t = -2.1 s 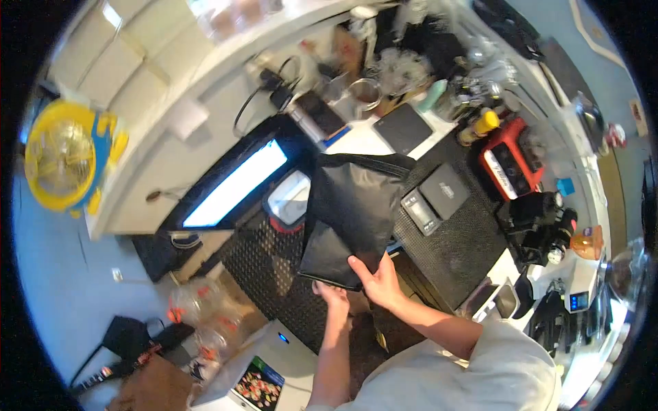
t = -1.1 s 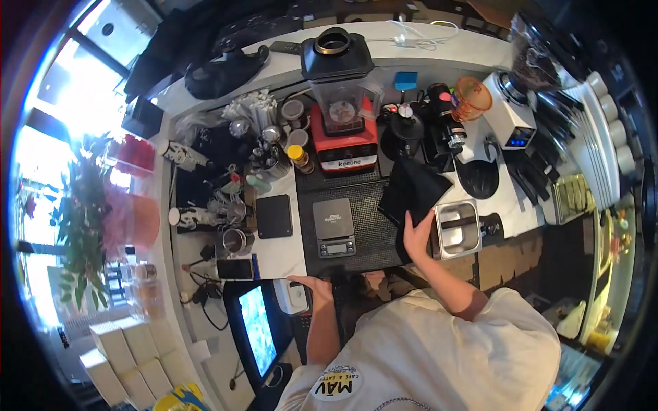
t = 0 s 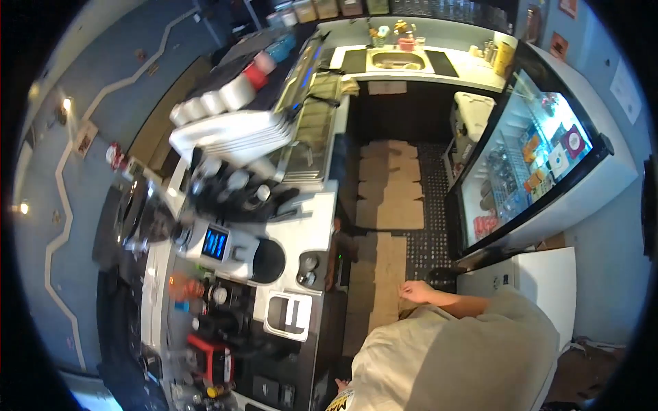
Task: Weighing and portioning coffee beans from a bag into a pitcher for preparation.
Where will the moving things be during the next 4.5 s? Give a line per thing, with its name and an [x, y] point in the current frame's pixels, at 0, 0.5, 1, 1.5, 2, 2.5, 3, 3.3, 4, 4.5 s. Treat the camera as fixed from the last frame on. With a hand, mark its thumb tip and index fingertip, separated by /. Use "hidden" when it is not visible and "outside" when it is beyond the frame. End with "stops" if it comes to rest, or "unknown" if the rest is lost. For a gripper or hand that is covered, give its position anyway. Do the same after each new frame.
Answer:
cooler box with white lid: [473, 115] [473, 115] [473, 115] [473, 115] [473, 115] [480, 127] [481, 123] [481, 125] [481, 131] [479, 122]
left hand: [314, 375]/[323, 376] [354, 247]/[351, 249] [383, 170]/[380, 173] [381, 129]/[381, 135] [428, 113]/[426, 119] [459, 120]/[449, 114] [473, 123]/[463, 121] [481, 99]/[474, 95] [476, 116]/[466, 122] [474, 109]/[463, 108]
right hand: [400, 297]/[401, 292] [418, 215]/[417, 216] [432, 169]/[433, 170] [435, 149]/[440, 151] [496, 141]/[504, 151] [493, 156]/[510, 169] [506, 132]/[519, 145] [510, 106]/[519, 120] [488, 151]/[490, 167] [506, 140]/[500, 157]

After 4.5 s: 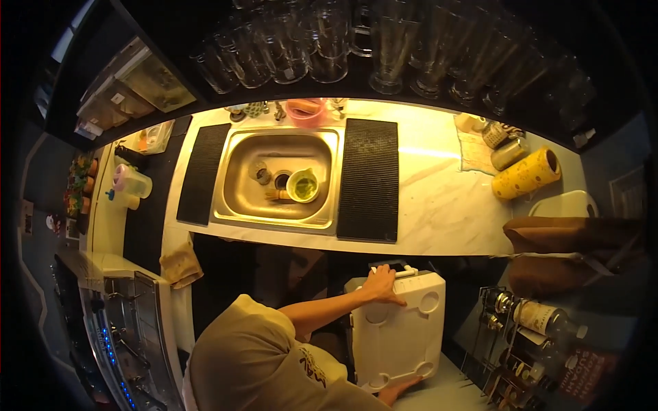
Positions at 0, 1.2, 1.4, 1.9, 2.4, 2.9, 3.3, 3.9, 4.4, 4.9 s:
cooler box with white lid: [399, 329] [413, 217] [423, 206] [411, 194] [409, 202] [421, 195] [444, 186] stops
left hand: [402, 304]/[390, 275] [345, 142]/[332, 140] [371, 126]/[356, 130] [380, 119]/[361, 96] [395, 127]/[375, 101] [399, 133]/[381, 105] [388, 158]/[379, 110] [422, 204]/[420, 159] [632, 146]/[619, 113] unknown
right hand: [428, 364]/[415, 361] [466, 280]/[468, 275] [475, 250]/[474, 251] [454, 227]/[492, 243] [471, 236]/[503, 251] [459, 248]/[498, 253] [487, 285]/[506, 268] unknown

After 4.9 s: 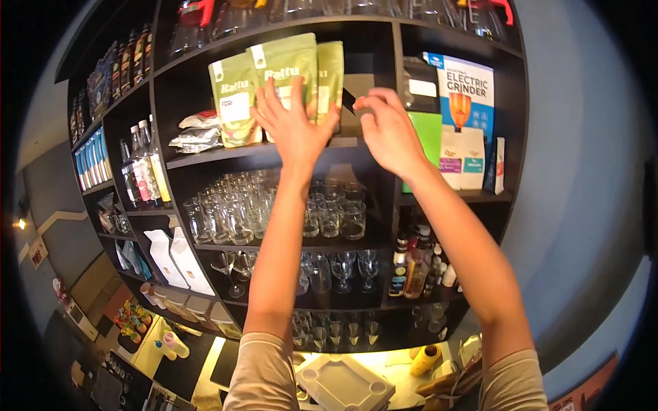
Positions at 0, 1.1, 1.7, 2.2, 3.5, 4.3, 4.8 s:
black coffee bag: hidden [366, 106] [367, 90] [364, 91] [369, 99] [371, 79] [398, 78]
left hand: [337, 110]/[301, 80] [328, 116]/[314, 94] [330, 116]/[315, 92] [330, 114]/[312, 91] [345, 91]/[341, 77] [326, 96]/[305, 71] [319, 91]/[297, 68]
right hand: [370, 117]/[365, 107] [374, 75]/[379, 68] [401, 83]/[410, 67] [411, 105]/[423, 70] [357, 92]/[389, 92] [387, 52]/[398, 54] [435, 72]/[427, 93]

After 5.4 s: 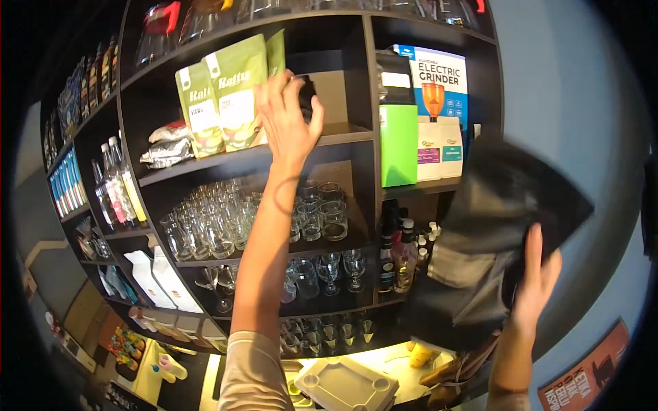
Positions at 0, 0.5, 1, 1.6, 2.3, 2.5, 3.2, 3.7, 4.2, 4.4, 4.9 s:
black coffee bag: [488, 245] [498, 362] [491, 358] [479, 358] [477, 355] [471, 353] [458, 360] [459, 363] [465, 365] [458, 366] [444, 366]
black coffee bag: [305, 98] [305, 98] [305, 95] [322, 82] [340, 89] [333, 84] [344, 96] stops
green Rattu pouch: [276, 57] [307, 79] [307, 79] [307, 79] [307, 79] [307, 79] [286, 85] [276, 88] [179, 91] [157, 101] [128, 156]
left hand: [321, 99]/[303, 79] [336, 80]/[292, 67] [327, 88]/[322, 73] [335, 109]/[336, 85] [337, 55]/[336, 42] [331, 43]/[330, 32] [310, 65]/[280, 38] [256, 67]/[240, 65] [147, 87]/[166, 63] [130, 98]/[142, 71] [129, 150]/[132, 129]
right hand: [536, 233]/[532, 220] [524, 348]/[525, 341] [514, 347]/[515, 342] [502, 349]/[502, 350] [497, 347]/[501, 358] [494, 346]/[496, 357] [478, 356]/[485, 372] [480, 361]/[482, 376] [483, 364]/[484, 378] [476, 371]/[475, 376] [465, 378]/[463, 375]

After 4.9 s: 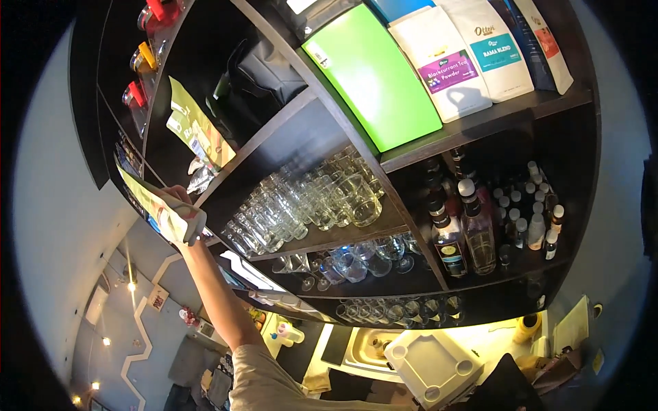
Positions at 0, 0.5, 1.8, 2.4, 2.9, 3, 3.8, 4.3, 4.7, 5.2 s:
black coffee bag: [504, 388] [522, 383] [556, 394] outside outside outside outside outside outside outside
black coffee bag: [265, 72] [265, 72] [265, 72] [265, 72] [265, 72] [265, 72] [316, 40] [304, 62] [306, 58] hidden
green Rattu pouch: [162, 209] [187, 209] [179, 126] [213, 99] [212, 102] [217, 101] [219, 97] [219, 97] [235, 84] [260, 63]
left hand: [161, 205]/[159, 188] [171, 215]/[180, 195] [237, 68]/[205, 52] [265, 59]/[229, 43] [328, 35]/[264, 26] [327, 39]/[267, 30] [346, 44]/[339, 32] [297, 29]/[285, 34] [285, 73]/[284, 70] [314, 47]/[318, 48]
right hand: outside/[516, 408] outside/[533, 409] unknown

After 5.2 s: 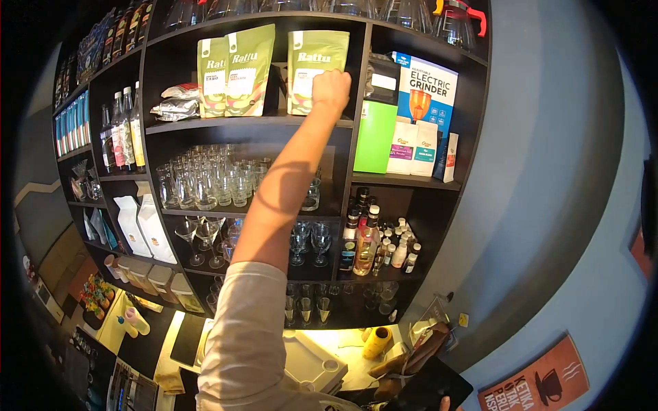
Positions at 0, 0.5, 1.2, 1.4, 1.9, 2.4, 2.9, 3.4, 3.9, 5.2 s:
black coffee bag: [432, 388] [430, 388] [425, 384] [423, 385] [417, 382] [419, 379] [418, 381] [413, 381] [410, 381] [355, 369]
green Rattu pouch: [248, 72] [248, 72] [248, 72] [249, 67] [275, 70] stops
green Rattu pouch: [316, 72] [323, 70] [333, 73] stops
left hand: [337, 87]/[337, 88] [330, 101]/[282, 77] [325, 101]/[298, 80] [276, 86]/[226, 75] [294, 93]/[260, 76] [240, 86]/[210, 73] [243, 100]/[208, 82] [244, 99]/[209, 83] [242, 99]/[203, 81] [336, 370]/[338, 369]
right hand: [439, 400]/[441, 400] [440, 398]/[441, 399] [438, 394]/[438, 394] [433, 397]/[434, 398] [430, 395]/[431, 395] [433, 394]/[438, 390] [429, 395]/[432, 393] [426, 393]/[427, 394] [423, 393]/[442, 385] [379, 356]/[385, 350]

